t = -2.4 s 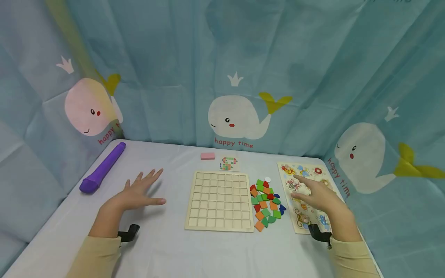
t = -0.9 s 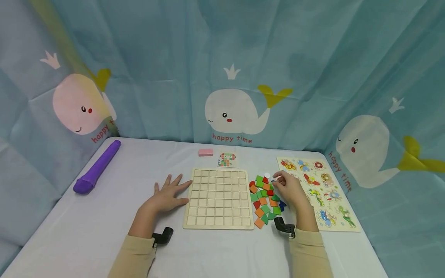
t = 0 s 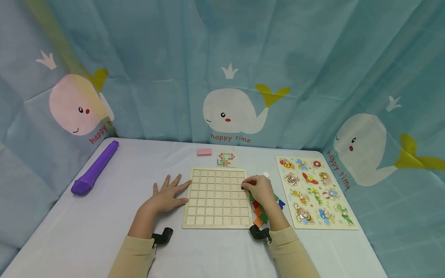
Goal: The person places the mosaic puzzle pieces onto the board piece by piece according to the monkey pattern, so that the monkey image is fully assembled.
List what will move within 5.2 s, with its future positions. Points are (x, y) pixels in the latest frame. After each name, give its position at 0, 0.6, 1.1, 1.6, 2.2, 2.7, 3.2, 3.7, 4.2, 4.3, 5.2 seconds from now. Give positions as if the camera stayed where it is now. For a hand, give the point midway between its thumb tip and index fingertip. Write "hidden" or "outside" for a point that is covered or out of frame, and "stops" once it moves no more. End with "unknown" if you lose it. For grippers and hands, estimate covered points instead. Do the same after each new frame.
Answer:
orange square tile: hidden hidden (252, 189) (252, 188) (239, 181) (235, 185) stops
right hand: (238, 185) (239, 185) (248, 186) (248, 190) (235, 181) (231, 184) (230, 187) (238, 180) (249, 177) (249, 179) (247, 184)

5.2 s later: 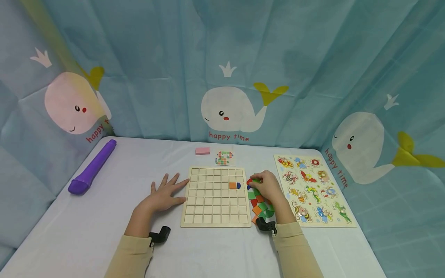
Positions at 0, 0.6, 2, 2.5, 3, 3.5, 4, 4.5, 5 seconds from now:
red quarter-circle tile: (250, 181) (250, 179) (234, 176) stops
right hand: (245, 182) (247, 180) (231, 179) (229, 179) (228, 181) (228, 181) (242, 173) (252, 176) (258, 176)

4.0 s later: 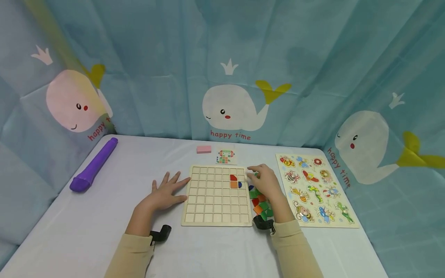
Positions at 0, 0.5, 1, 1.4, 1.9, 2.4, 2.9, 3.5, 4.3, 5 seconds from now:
red quarter-circle tile: (265, 177) (265, 177) (265, 177) (264, 178) (262, 178) (258, 179) (260, 177) (261, 175) (247, 182) (235, 192)
right hand: (243, 172) (253, 175) (260, 175) (260, 178) (258, 177) (255, 179) (254, 179) (256, 178) (242, 184) (230, 191)

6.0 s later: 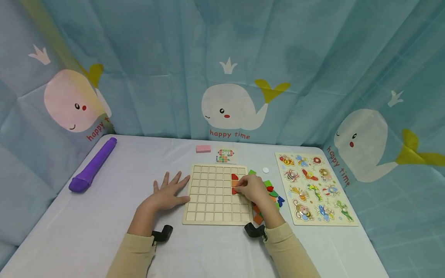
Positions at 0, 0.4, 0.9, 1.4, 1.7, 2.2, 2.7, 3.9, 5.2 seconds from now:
mint green square tile: (253, 193) (253, 193) (253, 193) (253, 193) (253, 193) (253, 193) (253, 193) (243, 182) (228, 190)
right hand: (231, 190) (234, 186) (235, 186) (251, 177) (256, 176) (260, 179) (257, 190) (241, 184) (223, 189)

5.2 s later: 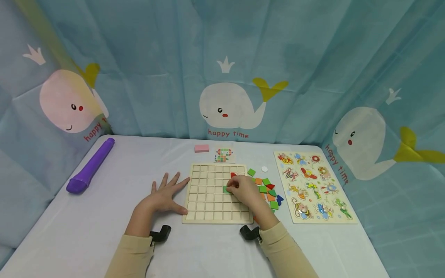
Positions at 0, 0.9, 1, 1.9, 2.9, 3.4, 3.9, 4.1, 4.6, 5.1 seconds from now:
round white eye tile: hidden hidden hidden hidden (241, 177) (235, 178) (230, 181) (228, 182) stops
right hand: (222, 189) (247, 180) (250, 182) (254, 184) (240, 177) (230, 178) (225, 179) (223, 180) stops

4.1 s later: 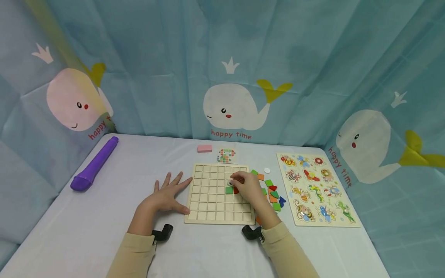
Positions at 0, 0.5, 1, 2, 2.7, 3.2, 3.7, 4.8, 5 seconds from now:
lime green square tile: (254, 181) (254, 181) (254, 181) (254, 181) (254, 180) (241, 179) (229, 175) stops
right hand: (226, 181) (225, 183) (224, 182) (259, 178) (251, 182) (237, 178) (225, 173) (244, 168) (248, 169)

